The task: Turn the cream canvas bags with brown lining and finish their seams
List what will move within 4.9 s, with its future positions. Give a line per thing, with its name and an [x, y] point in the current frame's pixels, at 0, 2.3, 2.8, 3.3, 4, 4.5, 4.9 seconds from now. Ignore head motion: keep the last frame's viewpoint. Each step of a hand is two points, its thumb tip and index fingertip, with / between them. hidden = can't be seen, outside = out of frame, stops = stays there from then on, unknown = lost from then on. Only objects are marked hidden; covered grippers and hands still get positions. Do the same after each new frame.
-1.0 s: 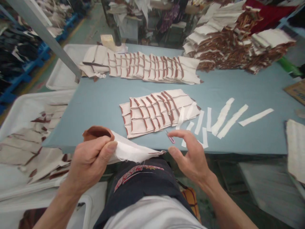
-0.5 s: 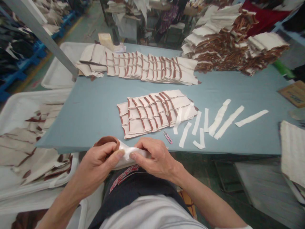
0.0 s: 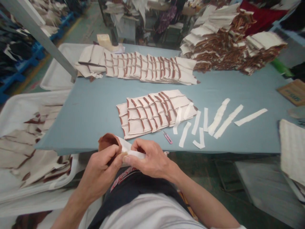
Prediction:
cream canvas bag with brown lining: [122, 151] [22, 180] outside [29, 119] hidden hidden hidden
cream canvas bag with brown lining: [142, 124] [142, 124] [142, 124] [142, 124] [137, 127] [91, 121] [104, 134]
left hand: [122, 151]/[114, 166] outside outside [82, 148]/[81, 148] [127, 120]/[126, 120] [85, 113]/[86, 115] [90, 120]/[100, 125]

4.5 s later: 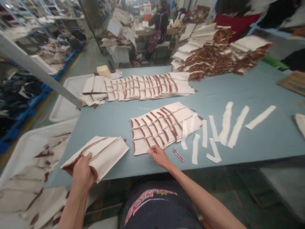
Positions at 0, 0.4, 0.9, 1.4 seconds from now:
cream canvas bag with brown lining: [99, 156] [106, 178] [126, 200] outside
left hand: [92, 146]/[93, 147] [98, 157]/[109, 160] [125, 192]/[126, 176] [126, 195]/[130, 197]
right hand: [144, 152]/[146, 148] [119, 177]/[118, 174] [138, 178]/[141, 179] [138, 191]/[147, 182]

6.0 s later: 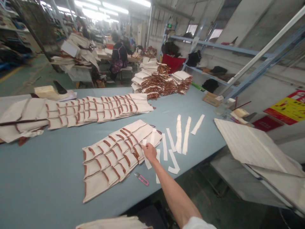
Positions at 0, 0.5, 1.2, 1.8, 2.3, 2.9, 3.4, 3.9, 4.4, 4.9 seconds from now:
white fabric strip: [146, 157] [107, 186] outside outside outside outside outside outside outside outside
right hand: [141, 147]/[144, 145] [94, 192]/[106, 186] outside outside outside outside outside outside outside outside

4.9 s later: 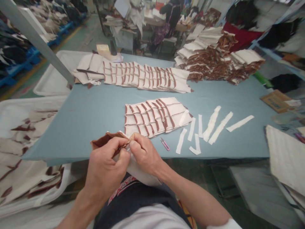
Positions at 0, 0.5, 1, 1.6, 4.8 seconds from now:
cream canvas bag with brown lining: [132, 163] [140, 175] [129, 161] [133, 158] [133, 188]
white fabric strip: [133, 164] [134, 160] [134, 161] [131, 163] [84, 198]
left hand: [123, 148]/[130, 148] [125, 152]/[128, 154] [127, 146]/[128, 153] [124, 135]/[126, 141] [76, 158]/[86, 163]
right hand: [127, 142]/[132, 149] [129, 157]/[140, 163] [132, 163]/[142, 176] [172, 170]/[169, 170] [146, 178]/[152, 161]

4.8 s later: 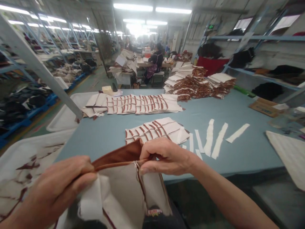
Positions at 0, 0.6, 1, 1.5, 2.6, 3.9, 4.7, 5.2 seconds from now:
cream canvas bag with brown lining: [126, 191] [131, 220] outside outside [135, 227] [135, 209] [135, 211] [133, 213]
left hand: [89, 168]/[94, 176] [119, 181]/[125, 194] [127, 185]/[125, 204] [134, 207]/[131, 217] [115, 191]/[128, 190] [132, 182]/[121, 199] [127, 191]/[114, 213] [123, 193]/[108, 220]
right hand: [133, 177]/[142, 170] [122, 201]/[134, 186] [126, 224]/[142, 190] [130, 211]/[142, 198] [130, 192]/[132, 193] [134, 181]/[134, 182] [131, 192]/[136, 188] [129, 191]/[134, 186]

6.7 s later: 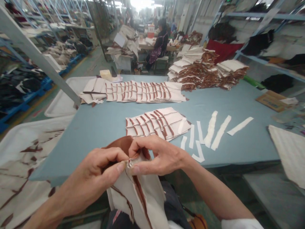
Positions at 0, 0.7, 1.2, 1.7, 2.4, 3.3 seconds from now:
cream canvas bag with brown lining: [137, 190] [124, 186] [123, 192] [130, 199] [137, 199] [142, 199]
left hand: [127, 160]/[121, 178] [119, 164]/[110, 179] [118, 169]/[114, 183] [121, 173]/[114, 188] [124, 172]/[121, 181] [130, 173]/[129, 181]
right hand: [125, 176]/[133, 162] [119, 172]/[126, 167] [121, 163]/[120, 165] [125, 169]/[126, 176] [127, 174]/[131, 176] [131, 173]/[135, 175]

